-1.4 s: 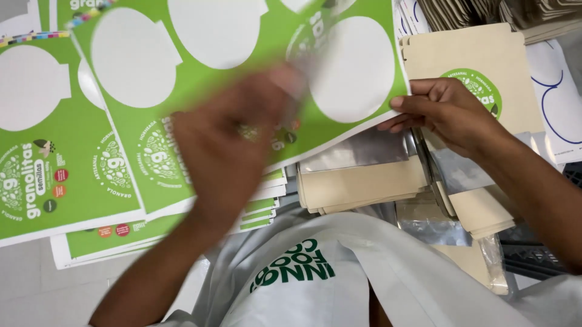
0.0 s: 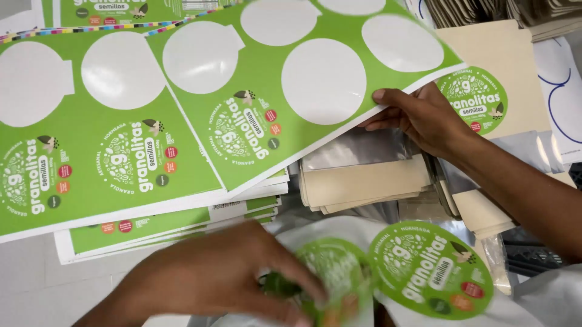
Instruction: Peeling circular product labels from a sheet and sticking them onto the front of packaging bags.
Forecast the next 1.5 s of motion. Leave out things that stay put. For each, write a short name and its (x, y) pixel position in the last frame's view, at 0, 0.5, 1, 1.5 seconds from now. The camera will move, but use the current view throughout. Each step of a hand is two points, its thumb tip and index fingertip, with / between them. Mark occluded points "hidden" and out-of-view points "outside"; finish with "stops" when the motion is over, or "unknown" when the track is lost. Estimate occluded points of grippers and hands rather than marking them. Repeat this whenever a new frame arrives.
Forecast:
green label backing sheet: (296, 82) (299, 53) outside outside
round green granolitas label: (326, 280) (312, 268) stops
round green granolitas label: (244, 130) (239, 105) outside outside
left hand: (296, 289)/(319, 272) (271, 117)/(258, 93) outside outside
right hand: (376, 94)/(370, 106) (294, 112)/(294, 104) outside outside

